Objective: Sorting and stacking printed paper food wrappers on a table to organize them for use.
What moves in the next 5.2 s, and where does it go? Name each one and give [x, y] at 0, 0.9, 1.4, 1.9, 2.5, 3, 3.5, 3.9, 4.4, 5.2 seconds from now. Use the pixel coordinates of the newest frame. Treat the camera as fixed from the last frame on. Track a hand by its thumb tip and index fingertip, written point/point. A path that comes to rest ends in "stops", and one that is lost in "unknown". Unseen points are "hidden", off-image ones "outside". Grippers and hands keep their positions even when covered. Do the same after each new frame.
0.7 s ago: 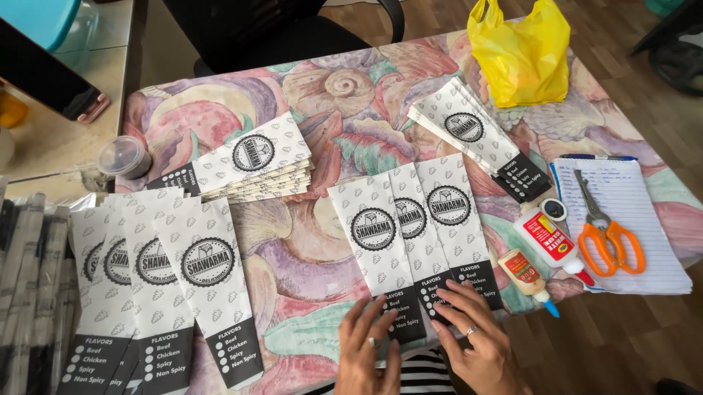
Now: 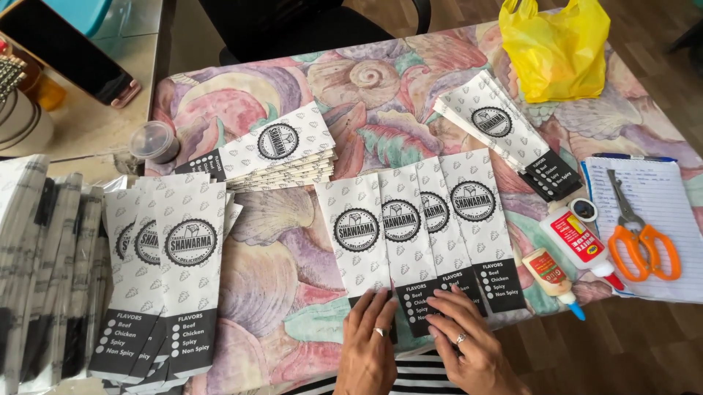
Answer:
white and black shawarma wrapper: [192, 274] [192, 274] [192, 274] [188, 275] [325, 266] stops
white and black shawarma wrapper: [151, 274] [151, 274] [151, 274] [151, 274] [151, 274] [151, 274] [151, 274] [151, 274] [136, 279] [221, 301]
left hand: [385, 325]/[389, 299] [379, 340]/[379, 334] [380, 339]/[388, 321] [202, 335]/[207, 293] [358, 309]/[350, 286] [357, 368]/[348, 355] [350, 358]/[344, 356] [340, 350]/[338, 341] [224, 319]/[210, 292] [279, 327]/[271, 294]
right hand: [435, 329]/[426, 315] [397, 338]/[399, 340] [425, 329]/[420, 317] [391, 337]/[387, 324] [390, 337]/[386, 325] [365, 364]/[366, 351] [356, 360]/[361, 351] [364, 344]/[366, 350] [358, 346]/[357, 337] [326, 375]/[319, 363]

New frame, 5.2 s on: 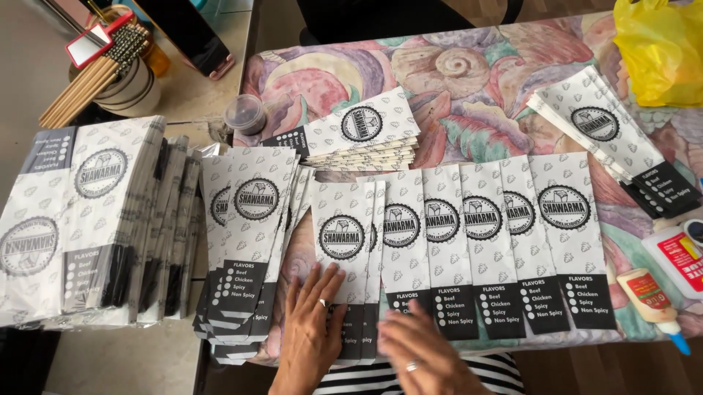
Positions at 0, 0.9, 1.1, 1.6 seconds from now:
white and black shawarma wrapper: [339, 270] [323, 264] [321, 264] [315, 265]
left hand: [343, 305]/[341, 272] [374, 325]/[378, 298] [370, 328]/[366, 304] [371, 354]/[369, 345]
right hand: [387, 359]/[382, 346] [402, 357]/[415, 324] [397, 357]/[412, 329] [382, 348]/[385, 339]

